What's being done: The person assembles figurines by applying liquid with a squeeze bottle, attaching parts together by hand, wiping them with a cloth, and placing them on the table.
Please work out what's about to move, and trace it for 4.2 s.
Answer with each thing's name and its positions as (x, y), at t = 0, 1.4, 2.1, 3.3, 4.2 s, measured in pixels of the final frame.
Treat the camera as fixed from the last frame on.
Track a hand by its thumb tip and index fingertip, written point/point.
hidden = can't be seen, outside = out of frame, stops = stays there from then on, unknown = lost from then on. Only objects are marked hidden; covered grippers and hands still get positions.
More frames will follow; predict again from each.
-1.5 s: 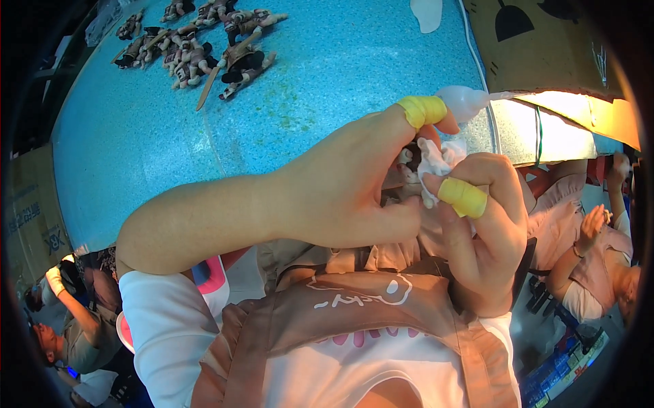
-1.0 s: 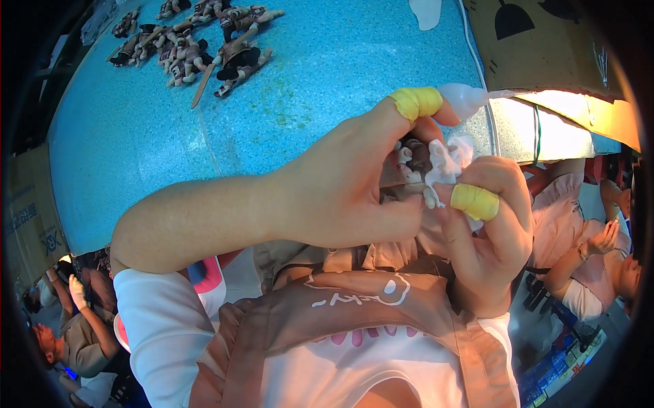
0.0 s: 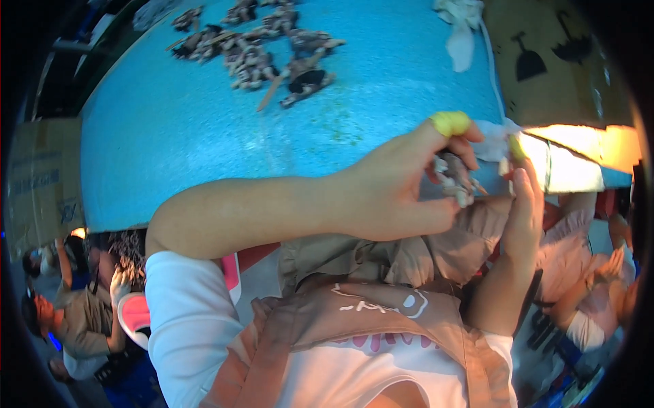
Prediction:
translucent squeeze bottle: (486, 141) (486, 141) (482, 113) (515, 247) (510, 245)
crumpled white wiping cloth: (505, 135) (486, 97) stops
brown and beige figurine: (455, 177) (515, 291) hidden hidden hidden
brown and beige figurine: (315, 43) hidden outside (436, 133) (439, 137)
left hand: (444, 206)/(478, 134) (280, 28)/outside outside (451, 158)/(450, 123) (454, 162)/(454, 121)
right hand: (522, 168)/(510, 139) (522, 300)/(529, 293) (474, 129)/(489, 118) (517, 270)/(544, 250) (508, 275)/(532, 255)

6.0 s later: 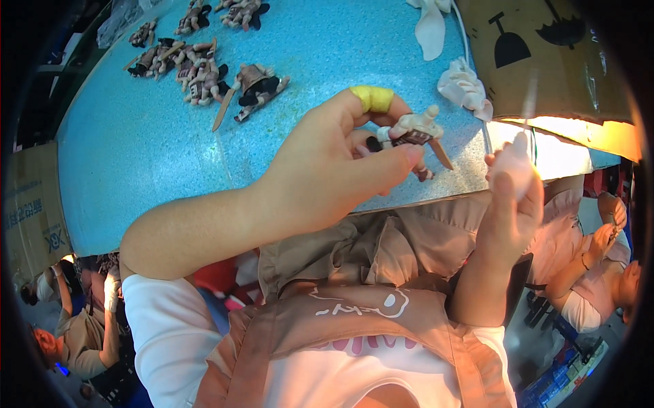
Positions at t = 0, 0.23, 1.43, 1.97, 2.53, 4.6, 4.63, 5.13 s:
translucent squeeze bottle: (513, 168) (459, 133) (462, 126) stops
brown and beige figurine: (411, 136) (389, 134) (430, 163) (428, 177) (429, 180) (444, 201) stops
small beige figurine part: hidden hidden (550, 200) (458, 177) (451, 184) (450, 173) (449, 174) (447, 167)
left hand: (418, 162)/(413, 113) (395, 153)/(387, 108) (422, 180)/(421, 145) (415, 200)/(425, 166) (419, 199)/(428, 165) (421, 245)/(440, 159) (420, 246)/(439, 160) (418, 241)/(436, 153)
right hand: (505, 180)/(523, 154) (450, 143)/(470, 132) (539, 191)/(556, 188) (455, 188)/(474, 183) (448, 200)/(469, 184) (416, 241)/(460, 159) (415, 243)/(459, 161) (437, 243)/(487, 149)

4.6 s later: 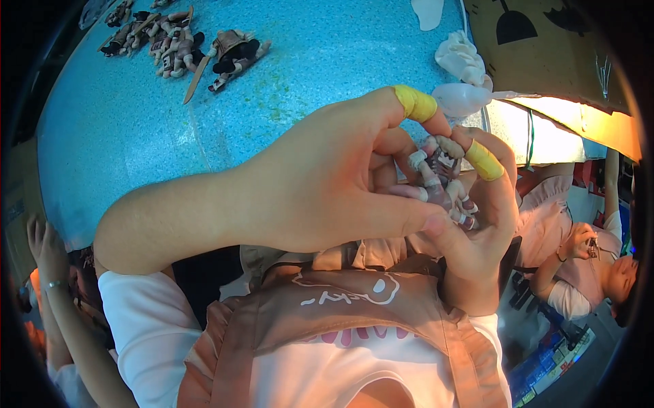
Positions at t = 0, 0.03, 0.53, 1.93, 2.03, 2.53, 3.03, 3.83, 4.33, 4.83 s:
crumpled white wiping cloth: (462, 59) (462, 59) (462, 59) (483, 197) (485, 191) (463, 170) (452, 173) (514, 209) (456, 216) (457, 191)
brown and beige figurine: (441, 178) (441, 179) (439, 174) (418, 150) (422, 154) (414, 185) (404, 197) (434, 192) (437, 198) (437, 175)
small beige figurine part: (449, 148) (448, 149) (446, 141) (426, 125) (433, 133) hidden hidden (443, 161) hidden hidden
left hand: (417, 227)/(437, 132) (416, 228)/(436, 133) (413, 223)/(433, 125) (415, 204)/(432, 130) (418, 204)/(438, 131) (394, 204)/(429, 137) (388, 210)/(422, 143) (412, 237)/(441, 151) (431, 223)/(431, 173) (424, 207)/(416, 168)
right hand: (410, 222)/(460, 134) (409, 224)/(459, 135) (435, 225)/(488, 125) (481, 194)/(499, 179) (477, 190)/(496, 173) (428, 172)/(445, 156) (414, 175)/(440, 162) (505, 198)/(500, 160) (456, 196)/(460, 172) (449, 174)/(450, 161)

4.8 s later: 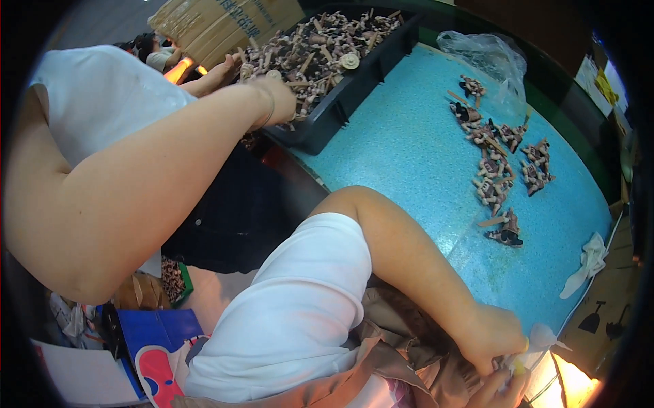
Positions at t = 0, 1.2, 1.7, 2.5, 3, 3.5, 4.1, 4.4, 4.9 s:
crumpled white wiping cloth: (526, 361) (532, 363) (537, 365) (545, 343) stops
brown and beige figurine: (504, 362) (507, 359) (506, 361) (517, 361) (519, 360) (508, 366) outside hidden hidden
brown and beige figurine with sword: (506, 230) (506, 230) (506, 230) (506, 230) (506, 230) (506, 230) (506, 230) (521, 281) (530, 260)
left hand: (485, 372)/(499, 352) (487, 377)/(510, 358) (486, 378)/(511, 358) (494, 385)/(520, 359) (496, 382)/(524, 353) (487, 388)/(524, 357) (527, 229)/(541, 198) (513, 270)/(543, 262) (526, 270)/(534, 230)
right hand: (511, 364)/(514, 360) (547, 376)/(545, 373) (540, 370)/(545, 369) (543, 366)/(557, 361) (506, 372)/(535, 353) (486, 380)/(521, 366) outside unknown

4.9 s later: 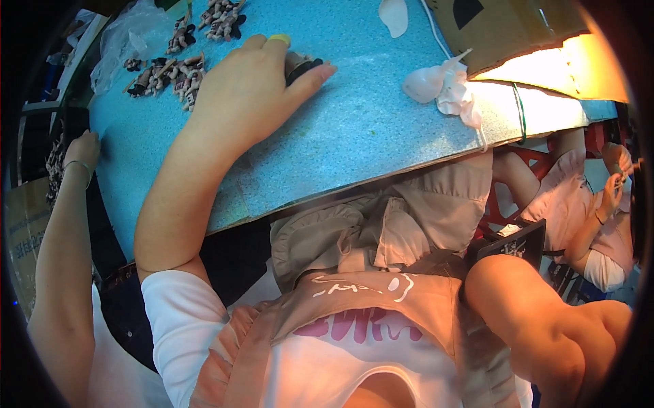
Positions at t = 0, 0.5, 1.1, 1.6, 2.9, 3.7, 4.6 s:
translucent squeeze bottle: (424, 84) (424, 84) (427, 75) (484, 115) (472, 184) (471, 156) (476, 168)
brown and beige figurine with sword: (301, 67) (333, 63) (370, 72) (379, 91) (382, 97) (386, 95) (376, 95)
left hand: (319, 75)/(280, 46) (343, 87)/(325, 53) (380, 85)/(389, 68) (389, 112)/(383, 72) (397, 123)/(383, 81) (384, 120)/(381, 72) (381, 124)/(373, 75)
right hand: (588, 363)/(567, 363) (605, 318)/(592, 323) (430, 103)/(447, 71) (517, 133)/(473, 103) (485, 247)/(513, 203) (483, 214)/(512, 187) (500, 224)/(520, 192)

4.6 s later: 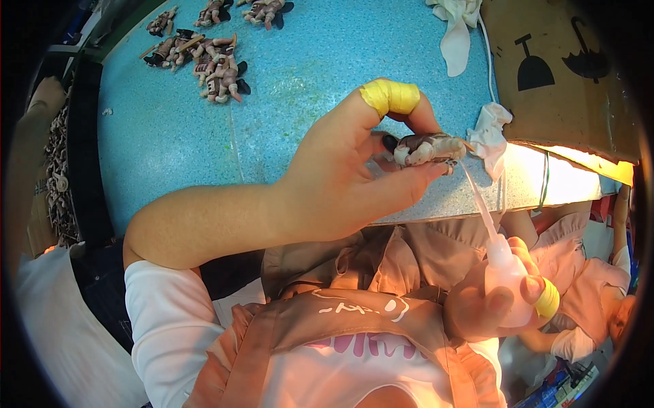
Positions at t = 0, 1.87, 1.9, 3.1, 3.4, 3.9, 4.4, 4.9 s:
translucent squeeze bottle: (508, 284) (470, 133) stops
brown and beige figurine with sword: (429, 150) (427, 154) (429, 153) (445, 149) (451, 164) (437, 168) (433, 203) (437, 196)
small beige figurine part: hidden hidden hidden hidden hidden hidden (476, 218) (468, 205)
left hand: (421, 176)/(432, 126) (429, 182)/(443, 146) (429, 179)/(442, 145) (457, 181)/(463, 149) (457, 192)/(464, 154) (445, 203)/(453, 165) (427, 224)/(450, 190) (432, 217)/(454, 181)
right hand: (502, 308)/(528, 280) (547, 80)/(556, 69) (547, 82)/(555, 72) (511, 206)/(510, 195) (517, 198)/(519, 189) (497, 226)/(515, 211) (462, 230)/(491, 223) (456, 219)/(483, 214)

